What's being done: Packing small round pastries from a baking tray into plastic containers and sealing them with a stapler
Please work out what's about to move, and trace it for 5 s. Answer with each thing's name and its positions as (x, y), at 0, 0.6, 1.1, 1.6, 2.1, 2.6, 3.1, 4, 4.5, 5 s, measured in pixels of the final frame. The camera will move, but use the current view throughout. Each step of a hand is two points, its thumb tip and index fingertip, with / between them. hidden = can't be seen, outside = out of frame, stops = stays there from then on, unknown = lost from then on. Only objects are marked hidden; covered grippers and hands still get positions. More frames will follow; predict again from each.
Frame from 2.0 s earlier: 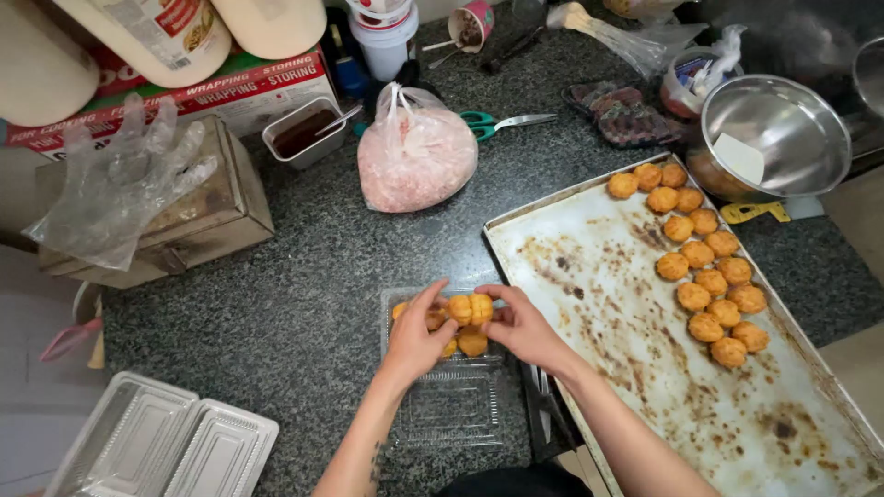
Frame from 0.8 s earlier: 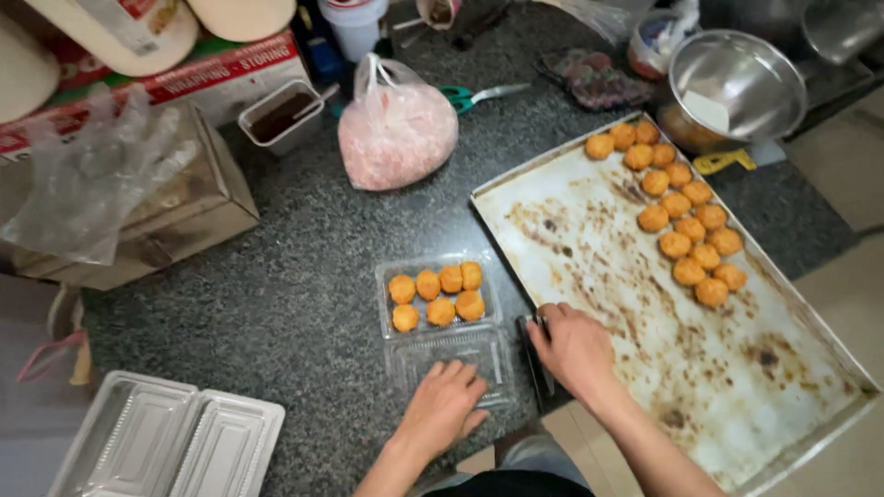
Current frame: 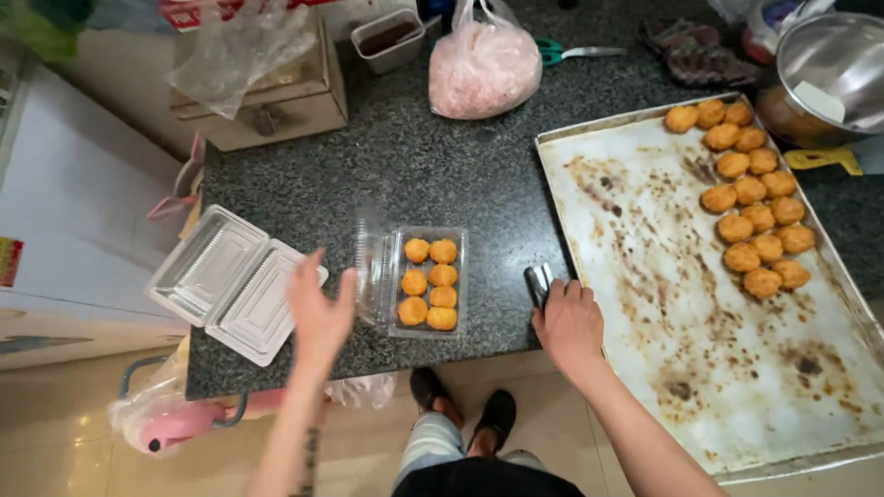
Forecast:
clear plastic clamshell container: (418, 282) (434, 280) (472, 310) (473, 308) (473, 309) (473, 309) (470, 306) (463, 276) stops
black stapler: (540, 293) (553, 324) (523, 369) (504, 365) (501, 363) (496, 357) (496, 357) (523, 368) (491, 361) (484, 355)
left hand: (354, 274)/(329, 247) (443, 284)/(433, 251) (472, 321)/(484, 284) (471, 320)/(484, 284) (470, 319)/(483, 283) (472, 320)/(483, 283) (471, 317)/(479, 281) (466, 336)/(467, 344) stops
right hand: (533, 312)/(557, 282) (574, 303)/(531, 299) (537, 347)/(520, 402) (517, 353)/(512, 395) (513, 354)/(517, 395) (507, 350)/(517, 392) (506, 346)/(514, 388) (519, 362)/(517, 390) (503, 353)/(502, 395) (497, 351)/(499, 389)

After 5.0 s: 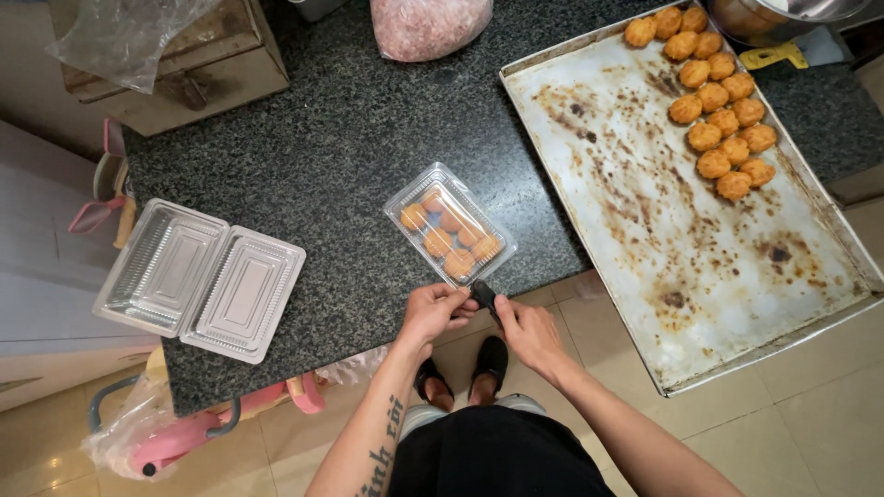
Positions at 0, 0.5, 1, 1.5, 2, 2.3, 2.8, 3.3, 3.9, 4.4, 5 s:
clear plastic clamshell container: (450, 228) (447, 227) (441, 264) (411, 270) (407, 286) (407, 291) (406, 293) (404, 293) (401, 282) (409, 283) (338, 329)
black stapler: (489, 302) (489, 302) (564, 292) (551, 286) (513, 310) (500, 311) (493, 308) (489, 307) (516, 285) (504, 232) (513, 237)
left hand: (467, 290)/(468, 298) (465, 288)/(466, 296) (389, 305)/(384, 309) (444, 218)/(429, 216) (472, 262)/(467, 263) (475, 269)/(473, 273) (475, 277)/(472, 281) (473, 277)/(470, 283) (444, 245)/(446, 223) (352, 321)/(351, 322) (290, 348)/(296, 345)
right hand: (499, 296)/(505, 332) (488, 300)/(499, 332) (535, 301)/(531, 279) (524, 293)/(530, 311) (524, 291)/(525, 345) (507, 301)/(520, 336) (497, 299)/(516, 330) (493, 297)/(516, 331) (511, 285)/(519, 308) (465, 242)/(472, 223) (372, 321)/(382, 318)

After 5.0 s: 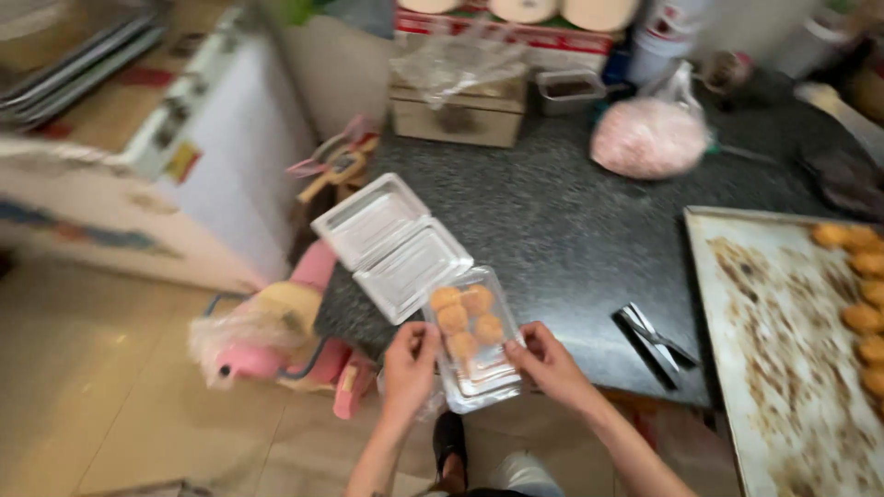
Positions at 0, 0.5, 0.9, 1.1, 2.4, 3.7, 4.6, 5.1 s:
clear plastic clamshell container: (472, 338) (323, 496) outside outside outside hidden hidden hidden
left hand: (433, 330)/(435, 331) outside outside outside outside (472, 381)/(496, 340) (450, 292)/(439, 280) (450, 288)/(446, 279)
right hand: (510, 345)/(516, 348) (370, 471)/(374, 455) outside outside outside (498, 436)/(492, 365) (510, 289)/(505, 281) (492, 278)/(485, 274)

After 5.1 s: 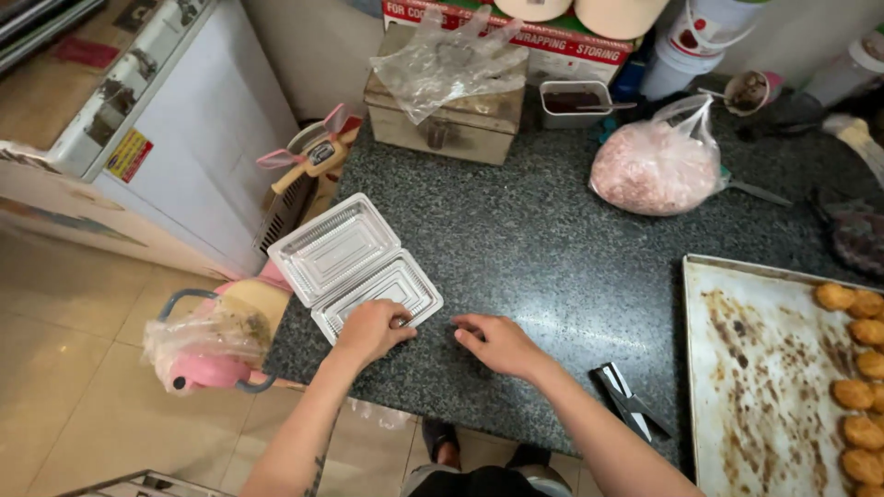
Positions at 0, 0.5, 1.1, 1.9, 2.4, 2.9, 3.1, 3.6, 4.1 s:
black stapler: (628, 403) (628, 403) (628, 403) (640, 394) (647, 395) stops
clear plastic clamshell container: (355, 272) (349, 272) (334, 243) (527, 303) (537, 307) (538, 298) (538, 298) (537, 296) (532, 303)
left hand: (412, 334)/(409, 321) (400, 312)/(399, 312) (351, 252)/(352, 250) (535, 385)/(549, 368) (540, 254)/(546, 235) (520, 248)/(524, 229) (515, 241)/(518, 223) (506, 232)/(510, 214) (481, 238)/(464, 208)
right hand: (456, 333)/(451, 322) (414, 342)/(413, 331) (383, 357)/(369, 321) (620, 376)/(639, 351) unknown

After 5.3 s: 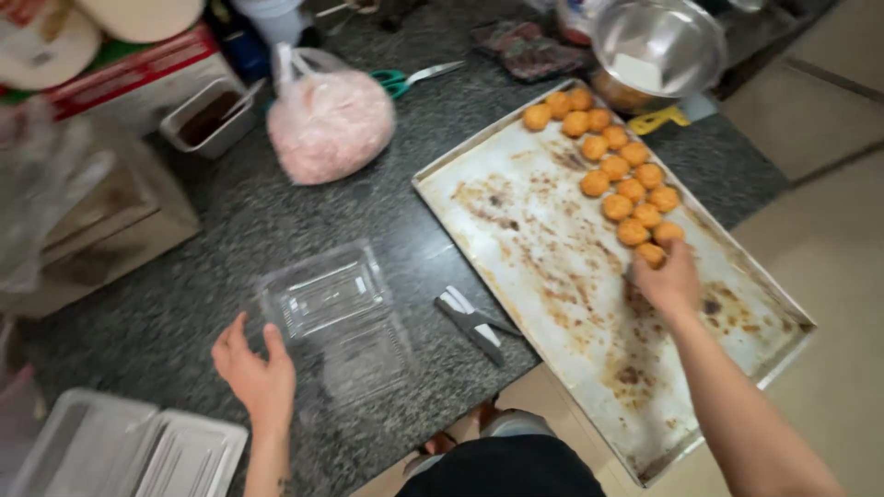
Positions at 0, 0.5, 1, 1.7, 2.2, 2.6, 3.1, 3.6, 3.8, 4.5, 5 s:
clear plastic clamshell container: (338, 329) (368, 329) (368, 341) stops
round golden pastry: (651, 254) (446, 265) (320, 346) stops
round golden pastry: (633, 232) (633, 232) (633, 232) (633, 232) (627, 236) (445, 246) (355, 323) stops
round golden pastry: (668, 235) (668, 235) (668, 235) (668, 235) (668, 235) (668, 235) (668, 235) (668, 235) (667, 229) (510, 236) (387, 306)
left hand: (268, 330)/(241, 315) (326, 363)/(328, 354) (315, 370)/(317, 356) (407, 286)/(413, 278) (369, 301)/(373, 291) (276, 351)/(274, 340) (305, 368)/(296, 357) (371, 300)/(371, 285) (423, 281)/(427, 269) (349, 318)/(346, 302) (299, 373)/(295, 356)
right hand: (635, 253)/(658, 246) (449, 274)/(457, 244) (323, 360)/(317, 321) (630, 239)/(654, 222) (614, 235)/(637, 232) (437, 256)/(439, 232) (348, 335)/(347, 310) (565, 239)/(577, 222) (655, 233)/(683, 214) (505, 247)/(511, 218) (378, 316)/(375, 297)

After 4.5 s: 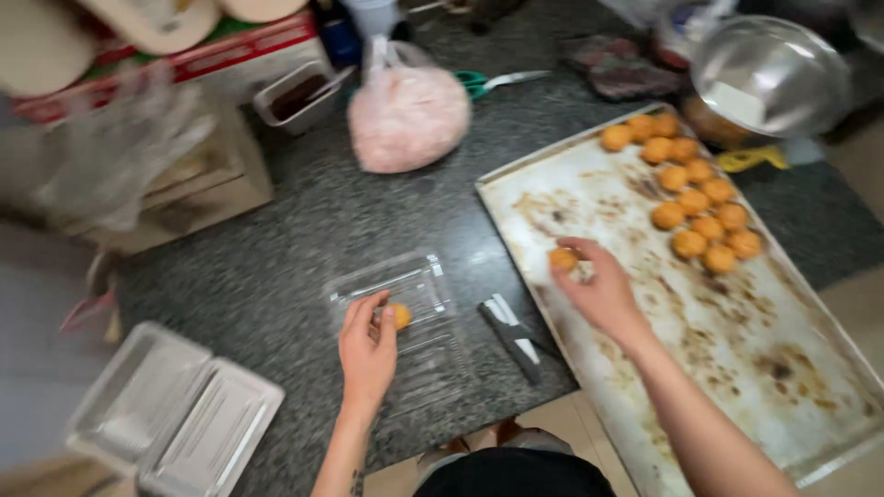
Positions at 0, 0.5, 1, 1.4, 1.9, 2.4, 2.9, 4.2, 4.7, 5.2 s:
round golden pastry: (562, 260) (426, 305) stops
round golden pastry: (688, 244) (688, 244) (688, 244) (684, 246) (572, 243) (361, 288) (352, 297) (352, 297) (352, 297) hidden
round golden pastry: (668, 215) (668, 215) (668, 215) (668, 215) (668, 215) (668, 215) (668, 215) (663, 236) (422, 263) (382, 284)
round golden pastry: (718, 258) (718, 258) (718, 258) (718, 258) (718, 258) (718, 258) (718, 258) (693, 271) (580, 287) (554, 288)
left hand: (389, 310)/(390, 294) (335, 352)/(334, 336) (438, 291)/(442, 280) (497, 280)/(503, 265) (383, 323)/(385, 307) (303, 373)/(308, 358) (323, 345)/(329, 332) (662, 253)/(665, 230) (436, 273)/(418, 240) (386, 286)/(375, 276)
right hand: (555, 270)/(566, 241) (416, 314)/(417, 294) (643, 250)/(662, 238) (669, 254)/(693, 239) (563, 242)/(581, 229) (345, 291)/(367, 279) (428, 267)/(439, 266) (675, 281)/(692, 258) (571, 292)/(582, 272) (547, 294)/(553, 274)

